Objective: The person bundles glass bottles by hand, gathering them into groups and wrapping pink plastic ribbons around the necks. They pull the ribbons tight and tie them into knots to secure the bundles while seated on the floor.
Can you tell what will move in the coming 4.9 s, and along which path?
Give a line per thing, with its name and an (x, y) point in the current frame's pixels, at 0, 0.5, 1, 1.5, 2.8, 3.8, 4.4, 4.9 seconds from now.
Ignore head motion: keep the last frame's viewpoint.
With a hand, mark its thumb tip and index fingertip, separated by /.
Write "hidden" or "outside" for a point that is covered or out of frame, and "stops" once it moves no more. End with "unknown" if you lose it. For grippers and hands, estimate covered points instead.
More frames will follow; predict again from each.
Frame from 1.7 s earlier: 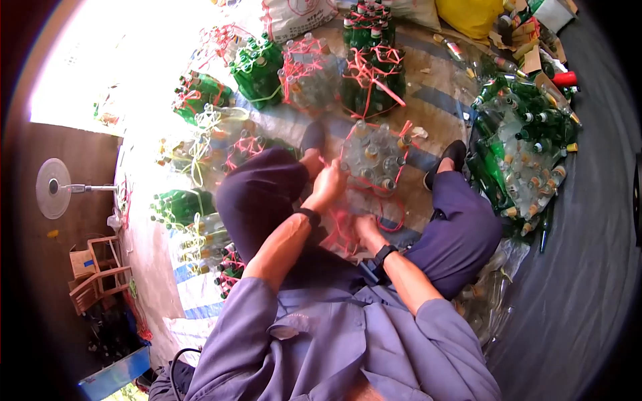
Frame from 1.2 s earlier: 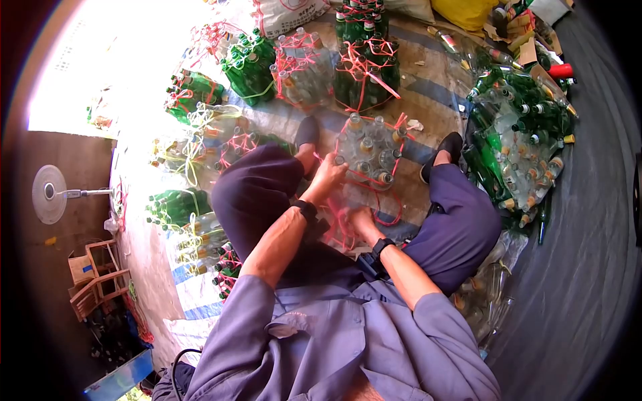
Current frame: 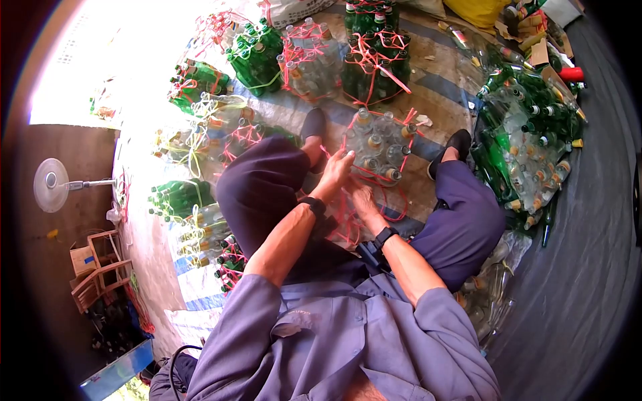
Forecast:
right hand: (344, 184)/(341, 178) (343, 184)/(339, 182) (341, 196)/(342, 199) (333, 203)/(334, 205) (349, 202)/(350, 202) (392, 149)/(405, 150) (400, 154)/(407, 149) (404, 157)/(416, 153)

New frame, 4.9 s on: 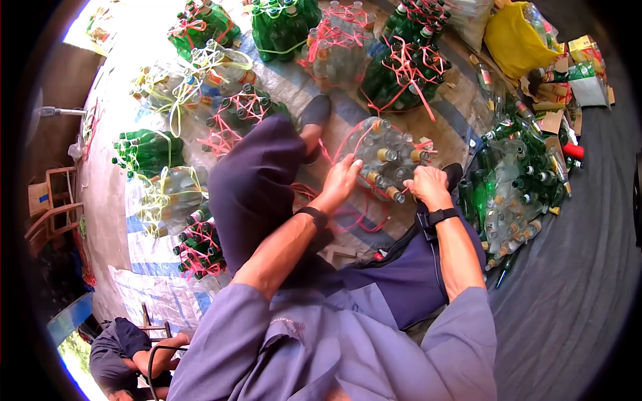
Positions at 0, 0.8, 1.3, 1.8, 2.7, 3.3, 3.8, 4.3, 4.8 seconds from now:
pink plastic ribbon: (365, 187) (364, 187) (365, 187) (360, 165) (364, 172) (367, 187) (366, 186) stops
right hand: (408, 182)/(420, 181) (380, 152)/(392, 153) (374, 131)/(389, 135) (359, 131)/(361, 144) (355, 123)/(357, 133) (389, 131)/(399, 135) (377, 145)/(387, 150) (372, 141)/(380, 148) (373, 147)/(383, 141)

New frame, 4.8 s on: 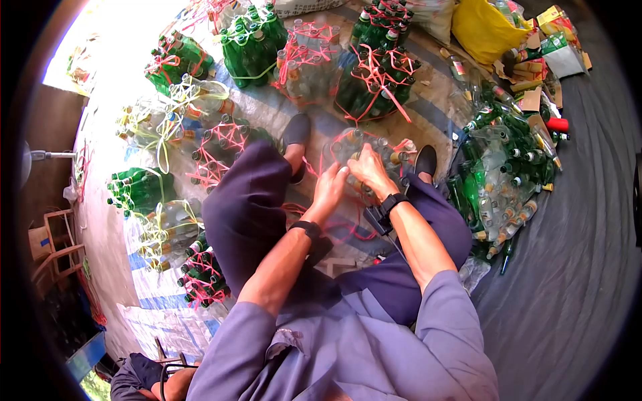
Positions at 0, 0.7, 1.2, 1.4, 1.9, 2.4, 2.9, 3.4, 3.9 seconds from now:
clear glass bottle with label: hidden hidden (450, 271) (449, 270) (461, 260) (473, 202) (392, 184) (383, 173) (383, 175)
left hand: (344, 167)/(341, 162) (348, 167)/(348, 172) (347, 165)/(346, 176) (346, 164)/(345, 175) (347, 168)/(348, 174) (342, 165)/(343, 171) (342, 166)/(340, 166) stops
right hand: (353, 158)/(362, 151) (442, 147)/(445, 139) (480, 249)/(484, 251) (453, 267)/(460, 270) (471, 264)/(472, 268) (501, 224)/(505, 215) (410, 190)/(419, 189) (396, 169)/(404, 165) (395, 171)/(401, 165)

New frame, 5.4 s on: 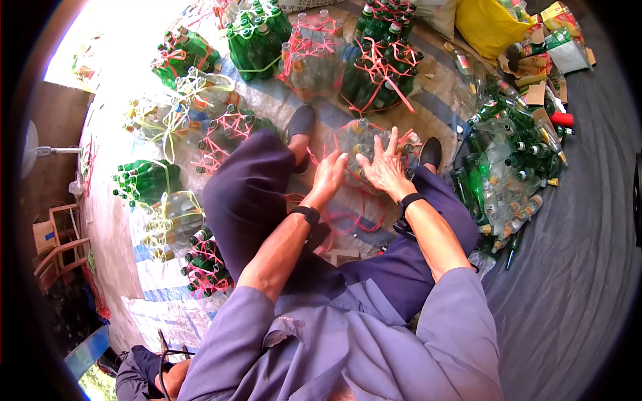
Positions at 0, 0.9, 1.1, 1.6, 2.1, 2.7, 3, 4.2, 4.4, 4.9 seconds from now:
right hand: (361, 155)/(380, 133) (400, 161)/(412, 137) (402, 159)/(413, 136) (416, 161)/(422, 144) (416, 163)/(419, 151) (412, 166)/(415, 154) (412, 165)/(415, 154) (345, 175)/(335, 175) (347, 171)/(333, 175) (348, 176)/(341, 193)

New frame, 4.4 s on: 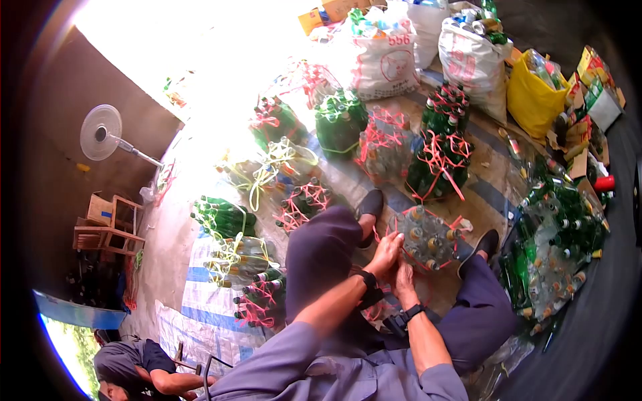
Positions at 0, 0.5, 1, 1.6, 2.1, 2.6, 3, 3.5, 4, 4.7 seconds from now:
pink plastic ribbon: (404, 257) (404, 262) (402, 255) (402, 257) (402, 261) (407, 264) (407, 262) (410, 258) (417, 247) (411, 258)
left hand: (401, 233)/(403, 240) (402, 232)/(402, 241) (402, 231)/(403, 238) (401, 231)/(403, 239) (403, 231)/(390, 215) (411, 212)/(408, 207) stops
right hand: (402, 248)/(390, 251) (401, 251)/(394, 265) (395, 260)/(394, 258) (402, 259)/(398, 263) (400, 261)/(397, 261) (395, 267)/(395, 267) (397, 270)/(397, 269) (414, 262)/(414, 269) (426, 246)/(425, 253) (422, 255)/(419, 263)

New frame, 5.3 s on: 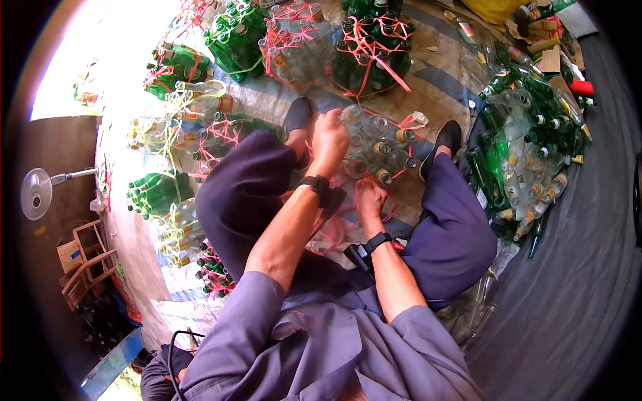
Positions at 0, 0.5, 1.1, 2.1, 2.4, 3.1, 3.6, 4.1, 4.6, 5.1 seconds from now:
pink plastic ribbon: (357, 177) (357, 177) (369, 184) (359, 182) (362, 181) (360, 171) (364, 169) (364, 165) (363, 160) (362, 158)
left hand: (341, 119)/(338, 110) (347, 147)/(345, 129) (370, 178)/(369, 170) (366, 169)/(365, 167) (365, 165)/(361, 164) (361, 156)/(359, 150) (370, 152)/(371, 148) (366, 145)/(367, 140) (359, 136)/(363, 131) (358, 123)/(361, 122)
right hand: (365, 177)/(358, 181) (361, 174)/(354, 170) (362, 166)/(361, 167) (359, 165)/(354, 170) (367, 164)/(361, 175) (362, 174)/(355, 176) (363, 174)/(356, 174) (364, 173)/(358, 173) (368, 174)/(361, 176) (370, 171)/(363, 177)

